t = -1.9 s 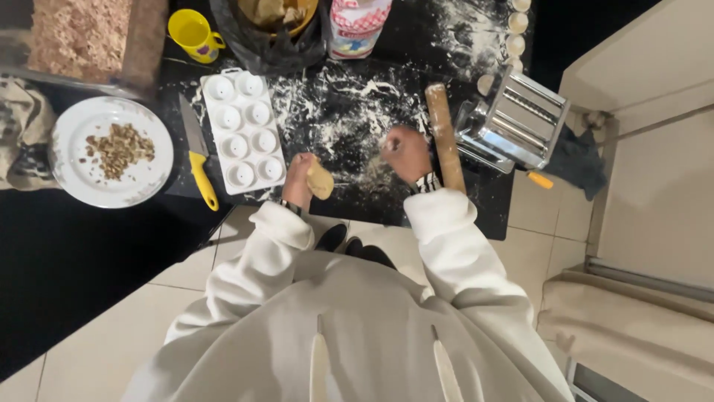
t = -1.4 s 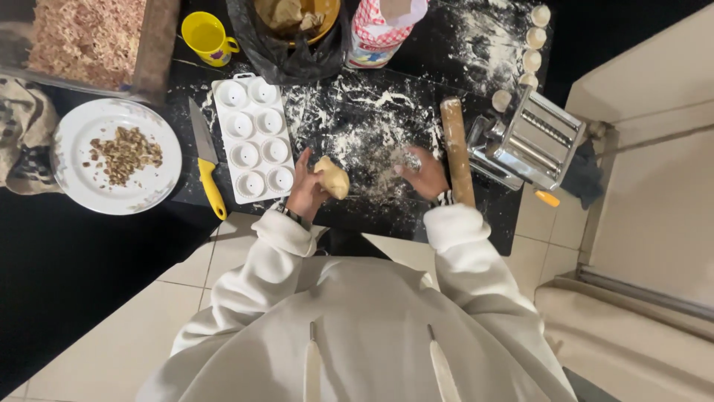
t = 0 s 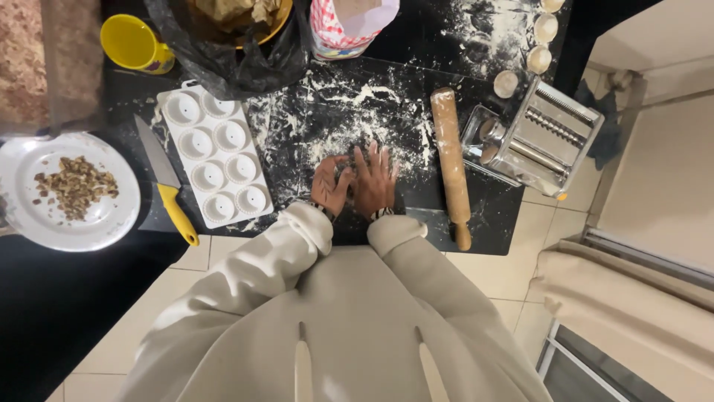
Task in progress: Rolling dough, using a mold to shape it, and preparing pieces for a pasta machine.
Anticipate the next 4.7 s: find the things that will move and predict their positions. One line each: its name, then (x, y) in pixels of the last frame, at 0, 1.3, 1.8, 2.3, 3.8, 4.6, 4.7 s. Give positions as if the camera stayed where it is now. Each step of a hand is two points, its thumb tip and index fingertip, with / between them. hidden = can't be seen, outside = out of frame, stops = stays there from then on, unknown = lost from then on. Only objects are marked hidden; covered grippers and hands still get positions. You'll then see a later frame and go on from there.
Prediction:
small piece of dough: (359, 181) (378, 166) (378, 157) hidden (375, 162) (372, 151) (374, 159)
left hand: (348, 168)/(345, 158) (376, 170)/(376, 152) (350, 152)/(352, 143) (389, 161)/(389, 133) (367, 169)/(370, 154) (362, 154)/(353, 143) (365, 148)/(356, 141)
right hand: (351, 175)/(357, 145) (385, 174)/(384, 159) (387, 158)/(389, 140) (351, 145)/(356, 120) (382, 190)/(376, 167) (389, 161)/(389, 145) (387, 162)/(389, 148)

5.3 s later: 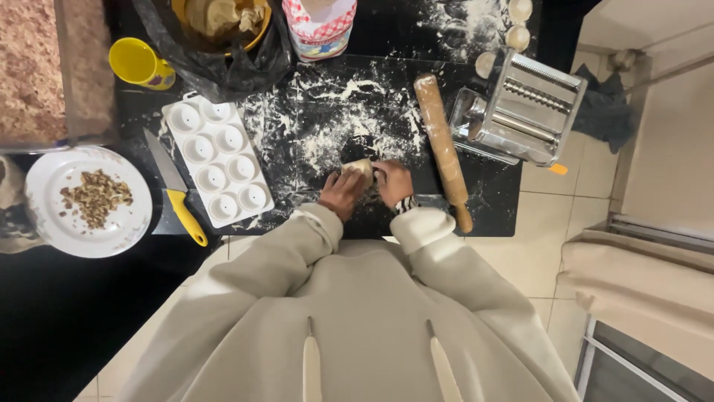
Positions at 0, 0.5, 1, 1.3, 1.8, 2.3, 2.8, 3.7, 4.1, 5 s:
small piece of dough: (359, 172) (361, 182) (368, 165) (364, 166) (366, 168) (370, 178) (364, 170) (360, 171) (363, 174) (377, 166)
left hand: (355, 195)/(364, 177) (360, 205)/(364, 185) (369, 195)/(373, 176) (358, 171)/(355, 162) (364, 172)/(363, 161) (358, 191)/(363, 181) (365, 196)/(369, 172) (359, 157)/(351, 152) (354, 188)/(362, 179) (375, 175)/(377, 161)
right hand: (378, 173)/(376, 165) (369, 207)/(366, 186) (379, 176)/(378, 164) (368, 165)/(364, 149) (372, 168)/(374, 155) (377, 188)/(373, 183) (376, 191)/(370, 175) (371, 175)/(376, 163) (373, 181)/(368, 176) (395, 165)/(394, 150)

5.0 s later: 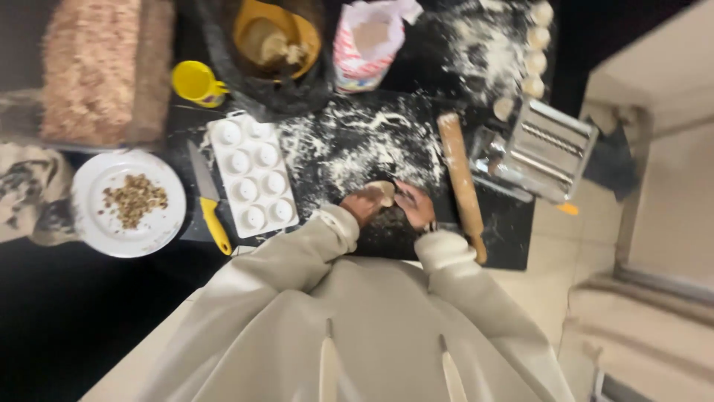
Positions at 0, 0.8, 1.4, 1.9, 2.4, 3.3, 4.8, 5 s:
small piece of dough: (380, 193) (386, 203) hidden hidden (386, 192) (378, 210) (303, 241) (303, 241)
white eight-cup mold tray: (252, 174) (252, 174) (252, 174) (252, 174) (252, 174) (233, 184) (175, 227) (165, 245)
left hand: (377, 202)/(380, 189) (390, 178)/(380, 193) (398, 174)/(394, 175) (381, 177)/(378, 175) (379, 168)/(379, 176) (256, 219)/(251, 210) (264, 242)/(255, 226) (247, 241)/(236, 228)
right hand: (397, 193)/(396, 179) (399, 192)/(398, 193) (399, 177)/(396, 186) (394, 166)/(392, 177) (400, 171)/(396, 183) (366, 215)/(379, 184) (332, 44)/(329, 35) (349, 40)/(346, 31)

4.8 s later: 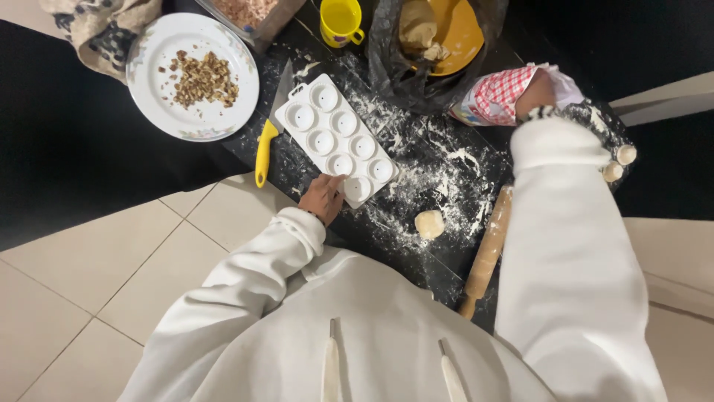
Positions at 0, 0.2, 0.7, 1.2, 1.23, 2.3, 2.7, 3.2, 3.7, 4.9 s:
white eight-cup mold tray: (335, 140) (316, 155) stops
left hand: (340, 193)/(343, 174) (331, 183)/(330, 165) (284, 181)/(280, 169) (295, 174)/(291, 157) (295, 173)/(290, 156) (277, 165)/(273, 149) (279, 166)/(274, 152) (283, 169)/(278, 154) stops
right hand: (528, 81)/(531, 72) (540, 88)/(542, 79) (528, 60)/(522, 54) (345, 95)/(339, 93) (339, 98)/(333, 95) (313, 127)/(308, 124) (345, 105)/(333, 103) (349, 104)/(344, 102) (363, 120)/(356, 116) (322, 144)/(318, 139)

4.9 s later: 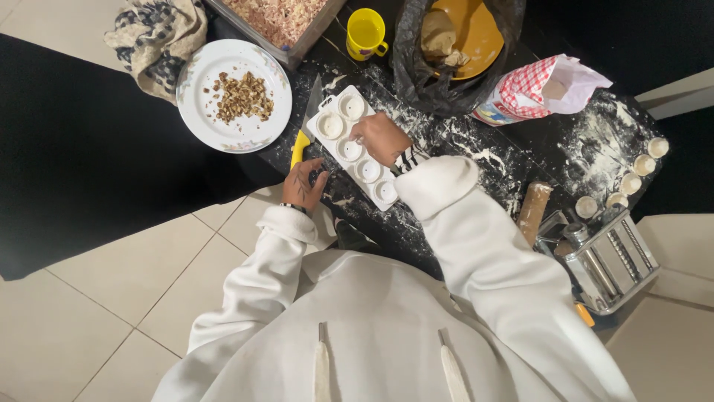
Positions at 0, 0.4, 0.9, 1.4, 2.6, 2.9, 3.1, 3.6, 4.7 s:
left hand: (325, 174)/(320, 160) (325, 174)/(320, 160) (327, 175)/(323, 161) (328, 176)/(323, 162) (329, 175)/(326, 162) (332, 174)/(329, 161) (333, 173)/(330, 160) (334, 171)/(332, 158) (338, 169)/(337, 154)
right hand: (360, 144)/(355, 139) (371, 150)/(365, 148) (386, 159)/(382, 157) (379, 158)/(376, 156) (407, 145)/(408, 141) (407, 148)/(400, 145) (410, 155)/(403, 152) (412, 159)/(399, 147) (553, 84)/(555, 85)

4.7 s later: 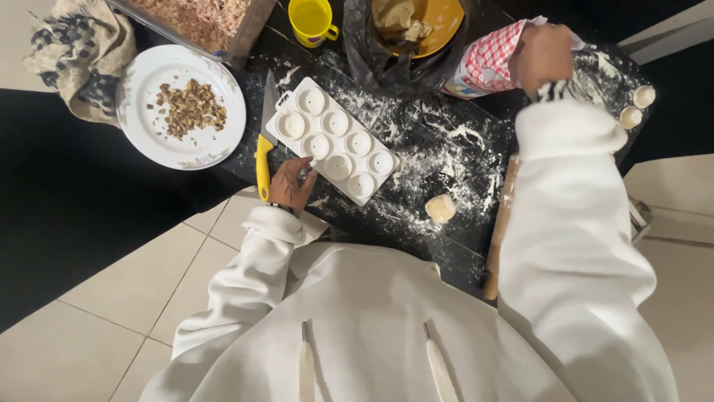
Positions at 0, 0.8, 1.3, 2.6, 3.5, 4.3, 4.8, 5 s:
white eight-cup mold tray: (332, 141) (332, 141) (332, 141) (332, 141) (332, 141) (326, 135) (324, 132) (319, 121)
left hand: (313, 173)/(309, 158) (318, 178)/(313, 163) (321, 181)/(316, 165) (324, 181)/(319, 165) (327, 183)/(323, 166) (357, 195)/(356, 169) (368, 188)/(366, 147) (353, 185)/(348, 142)
right hand: (521, 45)/(523, 45) (385, 182)/(380, 180) (394, 173)/(391, 169) (410, 153)/(408, 150) (404, 160)/(398, 161) (411, 149)/(412, 148) (535, 52)/(542, 30) (537, 54)/(552, 39)

